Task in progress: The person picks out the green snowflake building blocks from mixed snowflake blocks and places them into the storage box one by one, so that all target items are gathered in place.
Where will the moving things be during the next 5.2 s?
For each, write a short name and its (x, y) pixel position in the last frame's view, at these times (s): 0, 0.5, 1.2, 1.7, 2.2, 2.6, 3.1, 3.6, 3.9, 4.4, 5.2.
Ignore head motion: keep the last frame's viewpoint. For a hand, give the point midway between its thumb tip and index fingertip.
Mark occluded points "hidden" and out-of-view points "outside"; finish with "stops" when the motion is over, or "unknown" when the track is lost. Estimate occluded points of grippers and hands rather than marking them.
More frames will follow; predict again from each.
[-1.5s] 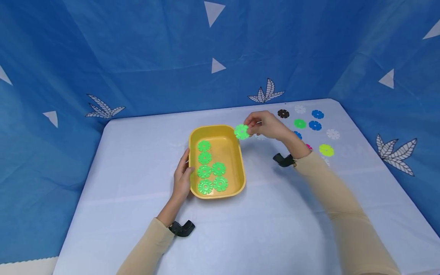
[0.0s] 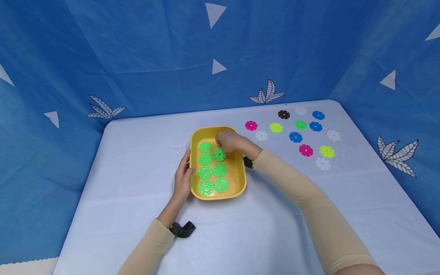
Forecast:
green snowflake block: (300, 125) (300, 125) (300, 125) (300, 125) (300, 124) (300, 124) (301, 123) (269, 119) (238, 123) (215, 139) (218, 143)
right hand: (224, 150) (223, 151) (236, 143) (299, 118) (304, 122) (305, 124) (308, 119) (274, 115) (244, 121) (218, 136) (222, 137)

